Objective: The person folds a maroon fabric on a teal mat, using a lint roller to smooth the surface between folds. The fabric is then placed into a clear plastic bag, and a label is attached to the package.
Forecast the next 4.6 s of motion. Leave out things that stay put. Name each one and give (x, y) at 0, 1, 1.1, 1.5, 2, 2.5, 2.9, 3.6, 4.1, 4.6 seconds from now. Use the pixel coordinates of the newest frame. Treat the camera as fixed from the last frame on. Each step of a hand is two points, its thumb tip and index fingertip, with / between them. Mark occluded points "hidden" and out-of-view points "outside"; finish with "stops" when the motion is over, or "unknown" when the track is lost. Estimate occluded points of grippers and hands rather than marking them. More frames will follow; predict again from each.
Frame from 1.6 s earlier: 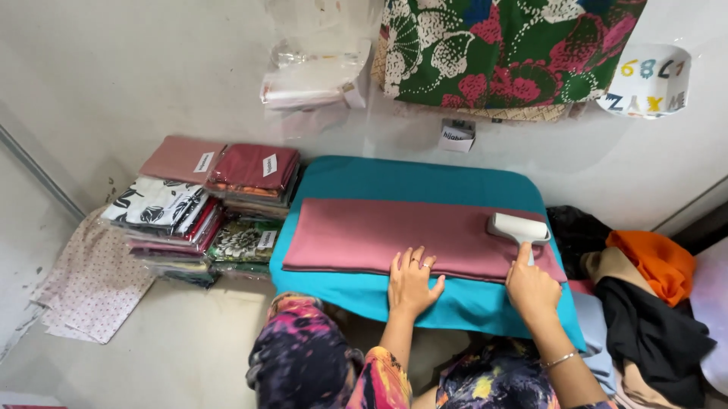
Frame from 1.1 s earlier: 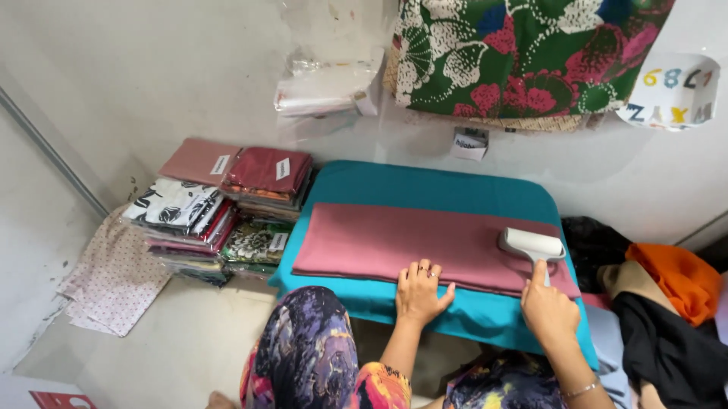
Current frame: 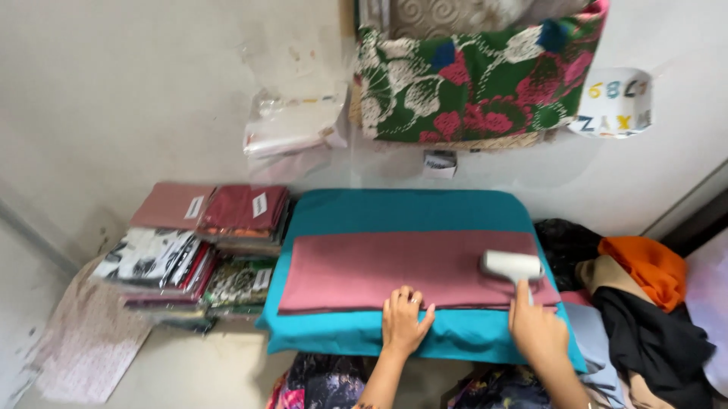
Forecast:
maroon fabric: (415, 270) (421, 276) (421, 276) (417, 280) (413, 273) (445, 251) (451, 225) (436, 284) (440, 286) (442, 295)
white and grey lint roller: (515, 274) (609, 147) (605, 147) (595, 145) stops
left hand: (432, 306)/(420, 299) (410, 305)/(421, 316) (412, 304)/(421, 316) (417, 299)/(423, 308) (412, 299)/(415, 309) (390, 232)/(382, 228) (403, 170)/(399, 167) (400, 331)/(398, 334) (403, 287)/(394, 290) (401, 256)/(403, 239)
right hand: (518, 304)/(528, 280) (597, 188)/(628, 161) (599, 191)/(632, 164) (433, 245)/(425, 229) (409, 236)/(413, 237) (515, 222)/(504, 194) (516, 182)/(515, 166) (482, 333)/(481, 312) (463, 275)/(469, 250) (457, 255)/(459, 237)

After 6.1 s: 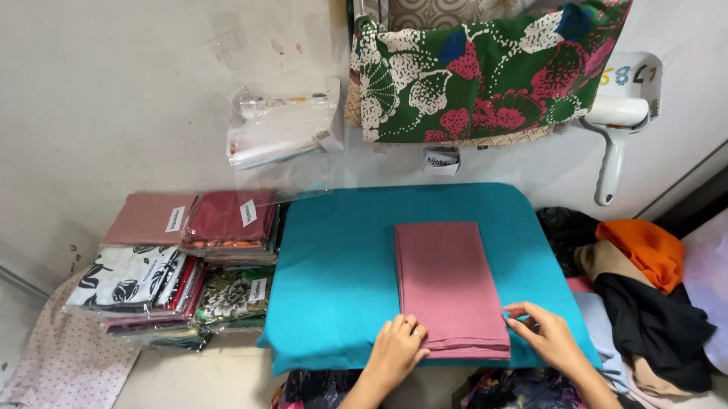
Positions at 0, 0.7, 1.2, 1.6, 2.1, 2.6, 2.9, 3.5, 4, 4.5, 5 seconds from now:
maroon fabric: (448, 289) (449, 287) (449, 288) (447, 277) (445, 272) (449, 261) (450, 264) (445, 260) stops
left hand: (429, 353)/(424, 333) (452, 312)/(445, 301) (447, 314)/(448, 288) (422, 365)/(444, 299) (413, 313)/(431, 303) (423, 253)/(409, 258) (412, 254)/(405, 251) (409, 243)/(402, 240) (407, 234)/(398, 235) (406, 235)/(398, 229) (409, 239)/(403, 232)
right hand: (510, 326)/(506, 313) (487, 353)/(485, 322) (505, 358)/(486, 333) (502, 301)/(493, 301) (498, 283)/(495, 294) (483, 241)/(481, 241) (477, 264)/(479, 263) (470, 245)/(474, 249) (473, 231)/(480, 238) (474, 230)/(480, 239) (462, 237)/(471, 234)

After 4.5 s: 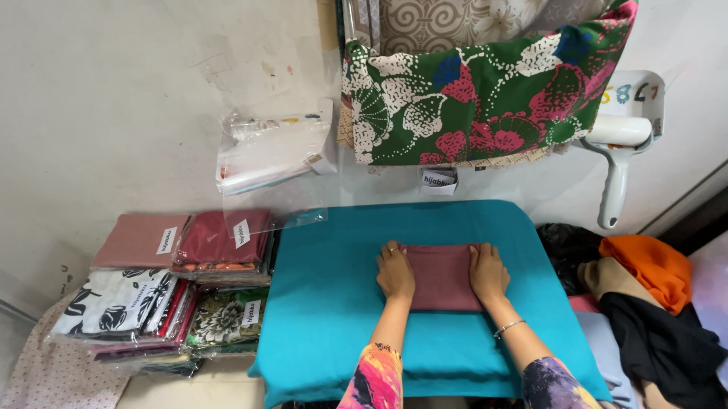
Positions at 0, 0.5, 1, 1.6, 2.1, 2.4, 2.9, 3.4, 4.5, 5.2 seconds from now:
maroon fabric: (441, 277) (441, 277) (479, 302) (475, 311) (474, 309) (474, 309) (474, 309) (474, 309) (474, 309) (468, 308)
clear plastic bag: hidden hidden hidden hidden (264, 185) (288, 186) (295, 213) (395, 350) (389, 326) (345, 283)
left hand: (403, 253)/(395, 246) (406, 257)/(400, 250) (433, 285)/(431, 265) (420, 283)/(407, 260) (255, 202)/(252, 205) (264, 192)/(266, 192) (264, 214)/(274, 180) (359, 319)/(360, 327) (357, 294)/(332, 264) (369, 311)/(354, 291)
right hand: (471, 248)/(478, 256) (460, 255)/(469, 251) (508, 263)/(509, 255) (454, 318)/(456, 283) (453, 316)/(456, 282) (452, 314)/(456, 281) (452, 314)/(456, 282) (441, 321)/(410, 312) (455, 315)/(454, 311) (464, 296)/(467, 278)

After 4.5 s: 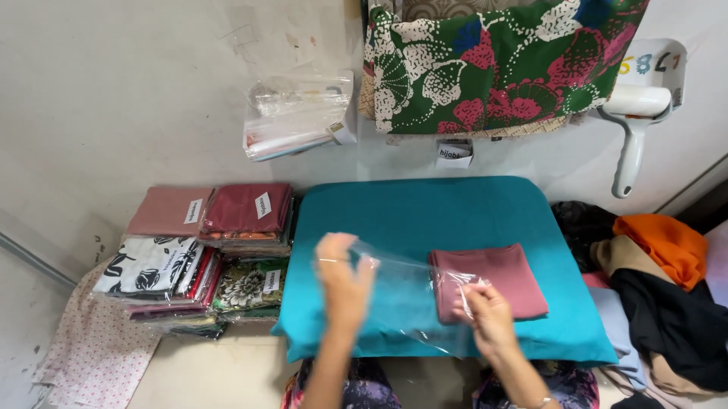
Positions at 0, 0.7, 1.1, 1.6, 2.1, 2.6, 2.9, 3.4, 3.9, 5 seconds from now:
maroon fabric: (488, 283) (481, 284) (491, 287) (494, 294) (491, 295) (496, 281) (497, 306) (482, 340) (484, 336) (485, 333)
clear plastic bag: (404, 298) (359, 260) (358, 255) (358, 255) (358, 253) (356, 251) (368, 257) (389, 263) (392, 264) (408, 254)
left hand: (374, 266)/(350, 236) (383, 286)/(367, 268) (467, 284)/(453, 243) (442, 286)/(454, 265) (428, 289)/(431, 267) (392, 288)/(390, 281) (391, 304)/(401, 294) (422, 323)/(426, 299) (428, 321)/(442, 286) (441, 319)/(452, 287)
right hand: (468, 291)/(467, 287) (477, 273)/(480, 256) (486, 277)/(488, 256) (514, 288)/(501, 261) (495, 312)/(496, 300) (509, 286)/(505, 284) (512, 307)/(506, 310) (492, 336)/(483, 343) (487, 338)/(491, 338) (483, 339)/(485, 333)

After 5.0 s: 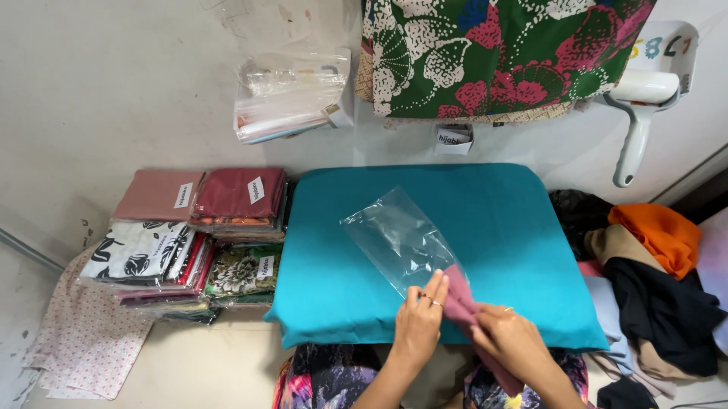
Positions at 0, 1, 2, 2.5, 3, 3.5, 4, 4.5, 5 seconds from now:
maroon fabric: (478, 324) (445, 289) (445, 290) (461, 294) (447, 292) (432, 279) (425, 283) (420, 261) (425, 260)
clear plastic bag: (402, 244) (417, 245) (412, 238) (419, 234) (427, 268) (429, 276) (428, 289) (425, 266) (431, 267)
left hand: (434, 310)/(445, 278) (415, 256)/(414, 259) (411, 263)/(419, 258) (417, 269)/(428, 263) (429, 288)/(439, 284) (458, 335)/(452, 319) (444, 353)/(405, 326) (440, 321)/(448, 313) (447, 323)/(452, 299)
right hand: (476, 329)/(478, 323) (465, 282)/(464, 275) (467, 299)/(486, 268) (493, 315)/(488, 301) (478, 309)/(472, 301) (470, 287)/(462, 285) (462, 293)/(456, 290) (466, 275)/(462, 283) (461, 328)/(455, 309)

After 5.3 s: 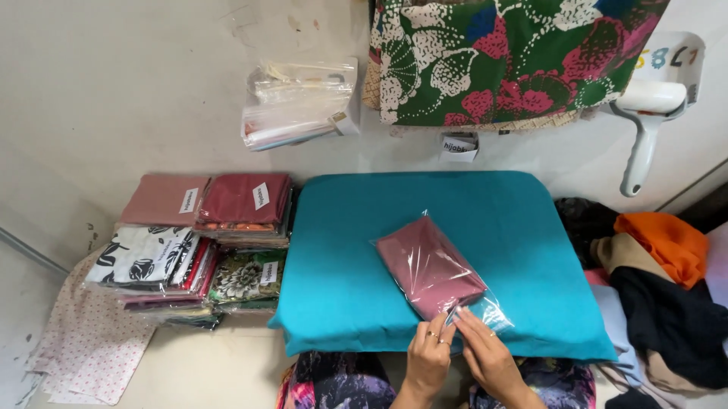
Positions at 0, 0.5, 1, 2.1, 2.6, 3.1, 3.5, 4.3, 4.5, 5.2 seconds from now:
maroon fabric: (430, 267) (430, 266) (434, 273) (401, 290) (395, 284) stops
clear plastic bag: (437, 274) (434, 273) (441, 284) (410, 289) (411, 288) stops
small white brand label: hidden hidden hidden hidden hidden hidden hidden (480, 227) (491, 258) (490, 188)
left hand: (449, 333)/(452, 320) (457, 328)/(462, 310) (455, 357)/(450, 297) (454, 244)/(446, 218) (431, 285)/(404, 248) (464, 313)/(454, 274) (464, 315)/(455, 276) (465, 334)/(475, 315) (476, 328)/(477, 322) (467, 335)/(474, 309)
right hand: (463, 347)/(455, 319) (428, 290)/(427, 262) (432, 275)/(432, 250) (464, 283)/(453, 277) (499, 275)/(496, 266) (469, 156)/(468, 147) (468, 149)/(467, 147) (491, 229)/(490, 221) (502, 256)/(497, 249) (492, 196)/(496, 166)

